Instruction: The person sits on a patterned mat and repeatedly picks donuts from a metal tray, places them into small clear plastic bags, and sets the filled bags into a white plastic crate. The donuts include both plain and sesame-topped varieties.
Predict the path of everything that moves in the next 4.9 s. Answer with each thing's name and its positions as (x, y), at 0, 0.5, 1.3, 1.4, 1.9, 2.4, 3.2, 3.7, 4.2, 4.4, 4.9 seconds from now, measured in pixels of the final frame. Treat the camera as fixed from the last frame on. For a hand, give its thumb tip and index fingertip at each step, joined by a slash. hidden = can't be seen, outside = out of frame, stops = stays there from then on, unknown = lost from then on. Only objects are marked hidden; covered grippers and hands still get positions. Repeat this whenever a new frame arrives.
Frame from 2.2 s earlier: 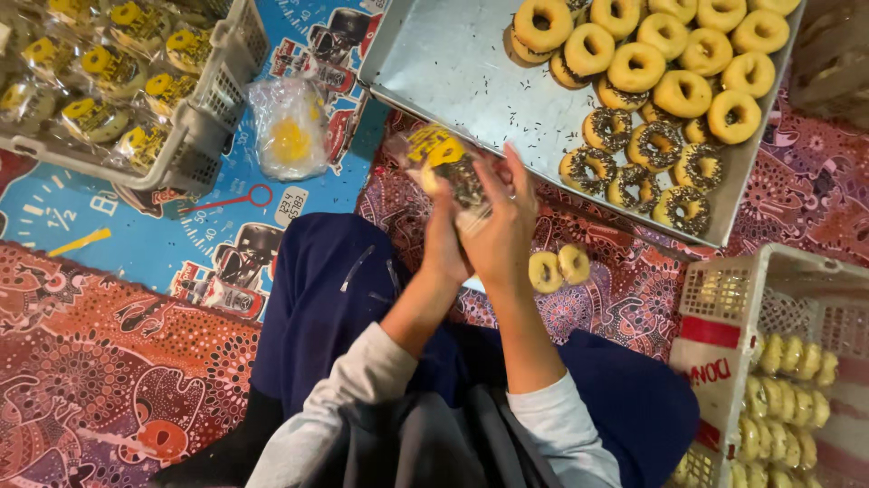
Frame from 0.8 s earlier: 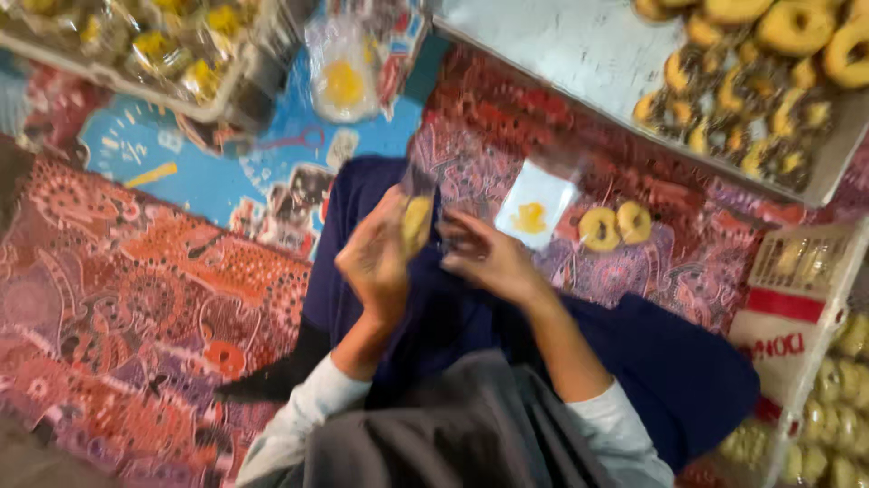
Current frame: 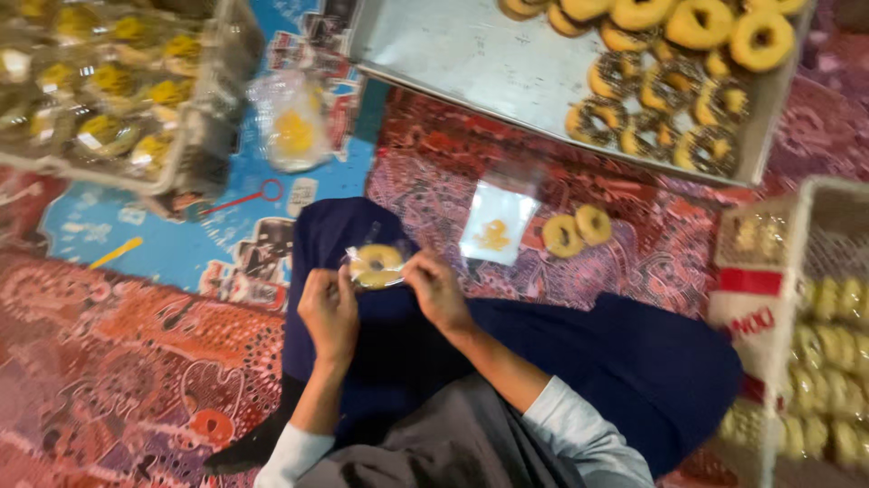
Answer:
sprinkle-topped donut: (376, 266) (573, 213) (568, 229) (598, 232) (846, 253) (826, 243) stops
clear bag with yellow logo: (376, 264) (573, 214) (568, 229) (598, 232) (846, 253) (826, 243) stops
sprinkle-topped donut: (618, 76) (618, 76) (618, 76) (618, 76) (618, 76) (618, 76) (618, 76) (580, 68) (435, 168) (429, 196) (363, 303)
clear bag with yellow logo: hidden hidden hidden hidden hidden (507, 202) (470, 177) (425, 157) (423, 158) (416, 186) (367, 284)
left hand: (343, 261)/(343, 280) (517, 219)/(510, 223) (544, 212)/(552, 201) (590, 217)/(586, 193) (471, 208)/(473, 187) (505, 214)/(513, 206) (466, 183)/(446, 152) (375, 140)/(403, 127) (382, 166)/(427, 133) (447, 260)/(409, 205) (353, 270)/(361, 261)
right hand: (406, 262)/(406, 270) (584, 202)/(576, 202) (578, 242)/(588, 191) (606, 252)/(612, 200) (808, 249)/(828, 245) (581, 217)/(584, 187) (484, 225)/(480, 196) (550, 92)/(601, 65) (441, 199)/(462, 148) (441, 228)/(441, 174) (370, 292)/(369, 285)

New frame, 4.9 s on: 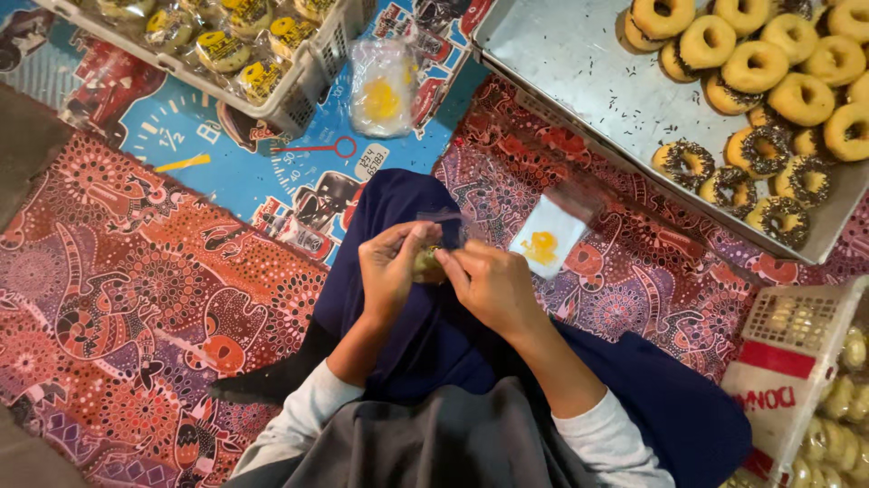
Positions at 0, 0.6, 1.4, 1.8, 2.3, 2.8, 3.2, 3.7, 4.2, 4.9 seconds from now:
sprinkle-topped donut: (428, 263) (438, 253) (425, 273) (423, 279) (450, 224) (606, 242) (608, 259) stops
clear bag with yellow logo: (432, 248) (438, 241) (429, 263) (427, 269) (450, 224) (606, 242) (608, 259) stops
sprinkle-topped donut: (729, 191) (729, 191) (729, 191) (729, 191) (729, 191) (729, 191) (729, 191) (729, 191) (729, 191) (711, 176)
clear bag with yellow logo: hidden hidden hidden hidden hidden (547, 225) (564, 215) (564, 186) (511, 178) (516, 168)
left hand: (421, 231)/(429, 225) (425, 247)/(426, 231) (413, 240)/(418, 245) (416, 237)/(418, 238) (432, 236)/(426, 242) (538, 201)/(550, 190) (555, 191)/(554, 155) (556, 191)/(546, 154) (496, 141)/(507, 146) (495, 134)/(510, 139)
right hand: (440, 254)/(440, 248) (464, 275)/(463, 239) (471, 252)/(447, 242) (455, 251)/(449, 250) (483, 238)/(478, 234) (616, 222)/(631, 219) (580, 196)/(581, 187) (554, 236)/(557, 215) (678, 179)/(684, 174) (685, 191)/(707, 135)

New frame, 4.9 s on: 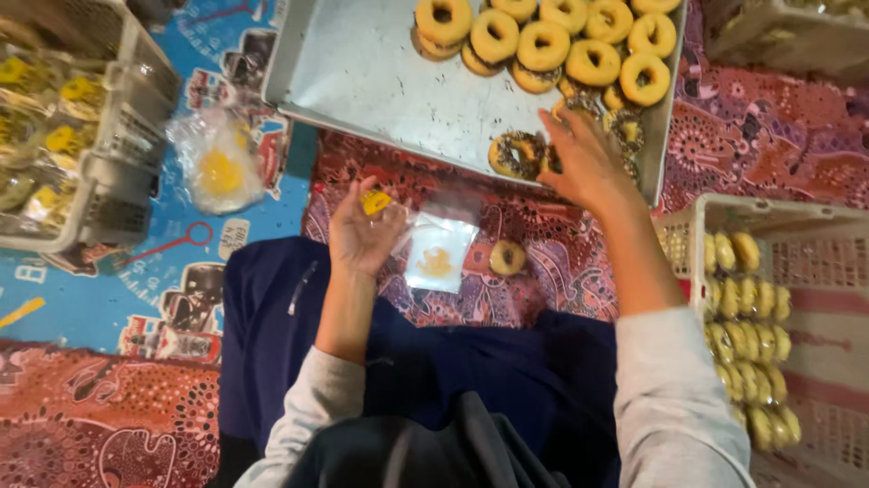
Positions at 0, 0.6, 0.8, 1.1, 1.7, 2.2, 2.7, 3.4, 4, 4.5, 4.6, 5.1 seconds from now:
sprinkle-topped donut: (559, 160) (424, 228) (411, 220) (388, 256) (329, 356) (343, 323) (345, 321) (333, 306) (508, 246) (518, 258) stops
clear bag with yellow logo: (383, 207) (401, 209) (395, 200) (374, 245) (330, 344) (340, 311) (345, 312) (333, 305) (508, 246) (518, 258) stops
clear bag with yellow logo: hidden hidden hidden hidden hidden hidden hidden hidden (452, 245) (453, 234) (462, 236) (413, 212)
left hand: (349, 183)/(366, 182) (346, 186)/(365, 170) (383, 202)/(407, 187) (405, 312)/(393, 277) (314, 322)/(322, 312) (312, 337)/(301, 322) (306, 295)/(310, 292) (306, 310)/(304, 321) (448, 226)/(446, 209) (433, 212)/(428, 186) (439, 213)/(437, 194) (411, 189)/(403, 184)
right hand: (544, 180)/(542, 126) (427, 263)/(440, 222) (410, 246)/(427, 197) (413, 282)/(410, 238) (330, 340)/(319, 328) (354, 339)/(346, 303) (368, 283)/(353, 283) (367, 289)/(372, 291) (515, 229)/(542, 214) (467, 226)/(471, 205) (472, 228)/(476, 207) (510, 178)/(519, 171)

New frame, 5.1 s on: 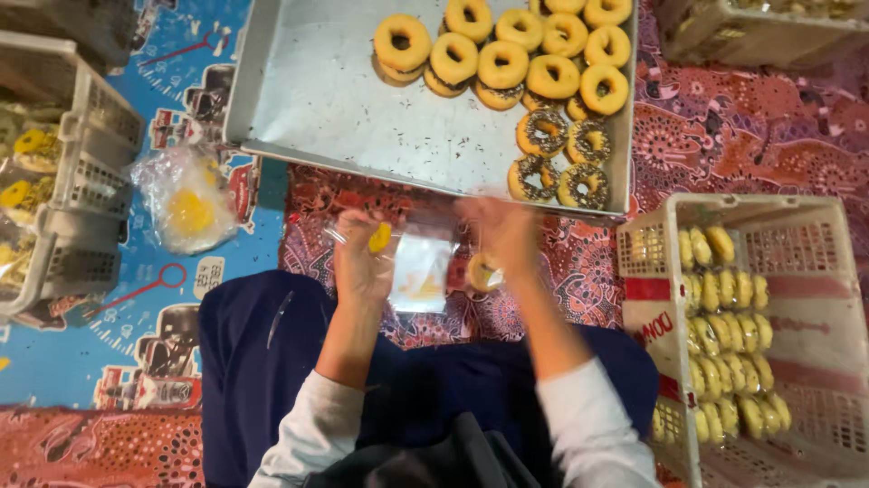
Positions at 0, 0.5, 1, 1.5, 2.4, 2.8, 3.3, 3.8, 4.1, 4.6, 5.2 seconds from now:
sprinkle-topped donut: (542, 131) (493, 170) (408, 240) (358, 361) (298, 390) (302, 380) (271, 323) (471, 267) (477, 267) (487, 291) (813, 263)
clear bag with yellow logo: (373, 239) (369, 215) (384, 224) (362, 361) (295, 380) (299, 367) (270, 325) (472, 267) (478, 268) (488, 291) (813, 263)
left hand: (370, 215)/(361, 210) (319, 206)/(348, 197) (375, 232)/(389, 207) (339, 363)/(344, 356) (270, 374)/(274, 358) (232, 370)/(255, 348) (246, 367)/(255, 373) (446, 268)/(430, 260) (477, 256)/(466, 255) (496, 281)/(485, 260) (445, 265)/(443, 238)
right hand: (469, 197)/(478, 189) (467, 200)/(497, 157) (395, 255)/(403, 210) (355, 366)/(365, 334) (369, 326)/(356, 303) (328, 351)/(310, 346) (317, 332)/(322, 334) (473, 267)/(475, 259) (501, 253)/(496, 258) (524, 283)/(513, 278) (781, 268)/(844, 258)

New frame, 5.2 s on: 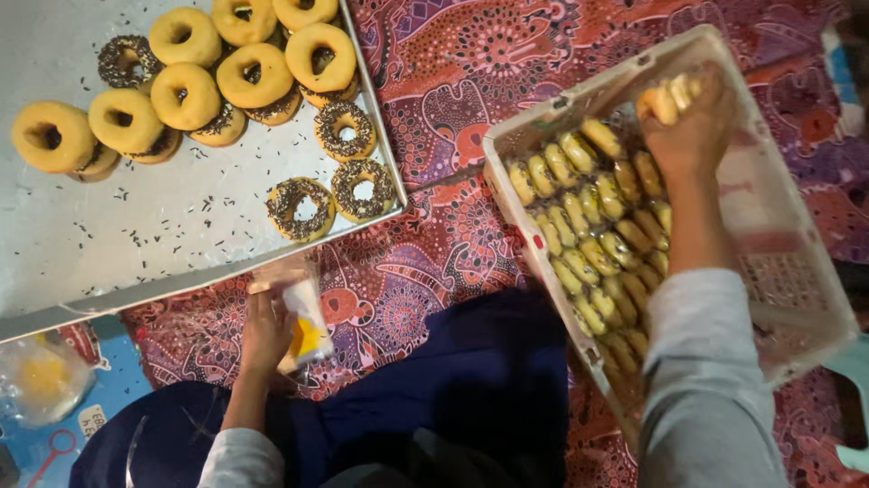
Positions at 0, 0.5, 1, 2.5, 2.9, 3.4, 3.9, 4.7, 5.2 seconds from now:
sprinkle-topped donut: (668, 100) (616, 127) hidden hidden hidden hidden hidden hidden hidden
clear bag with yellow logo: (668, 100) (616, 127) hidden hidden hidden hidden hidden hidden hidden
sprinkle-topped donut: (300, 209) (300, 209) (300, 209) (300, 209) (300, 209) (300, 209) (300, 209) (226, 191) (142, 295)
clear bag with yellow logo: (299, 325) (293, 327) (292, 326) (227, 310) (251, 313) (200, 362) (132, 416) (99, 353) (92, 346)
left hand: (292, 312)/(273, 289) (278, 313)/(274, 306) (266, 321)/(261, 312) (204, 302)/(195, 302) (270, 304)/(260, 289) (221, 337)/(224, 326) (156, 367)/(143, 360) (71, 340)/(98, 326) (66, 344)/(92, 318)
right hand: (638, 124)/(698, 78) (621, 118)/(642, 92) (590, 144)/(622, 115) (294, 285)/(293, 253) (299, 305)/(298, 299) (234, 337)/(231, 319) (169, 387)/(152, 365) (224, 228)/(216, 137) (140, 342)/(136, 276)

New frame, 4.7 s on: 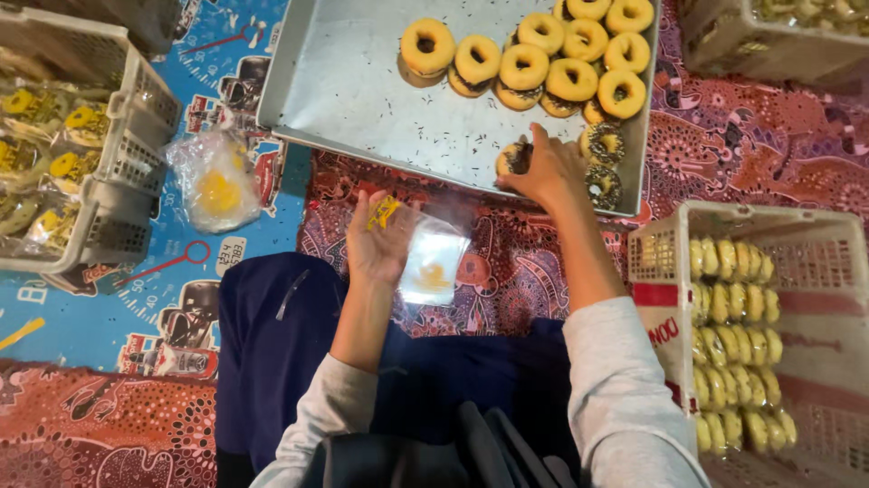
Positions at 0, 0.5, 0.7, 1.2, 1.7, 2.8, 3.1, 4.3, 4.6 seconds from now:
sprinkle-topped donut: (516, 163) (472, 196) (431, 229) (391, 242) (299, 396) (302, 370) (297, 352) (507, 277) (507, 277)
clear bag with yellow logo: (394, 217) (375, 207) (391, 220) (355, 253) (272, 402) (292, 366) (294, 352) (507, 277) (507, 277)
clear bag with yellow logo: hidden hidden hidden hidden hidden hidden hidden (450, 264) (444, 231)
left hand: (360, 196)/(379, 197) (339, 196)/(371, 190) (338, 200)/(371, 184) (416, 315)/(389, 265) (293, 346)/(308, 338) (273, 342)/(285, 342) (272, 353)/(272, 365) (429, 235)/(422, 220) (437, 258)/(418, 230)
right hand: (506, 186)/(548, 127) (481, 226)/(484, 182) (440, 263)/(454, 223) (405, 276)/(409, 223) (307, 372)/(315, 367) (327, 330)/(321, 327) (335, 338)/(342, 341) (468, 255)/(475, 235) (443, 272)/(451, 239)

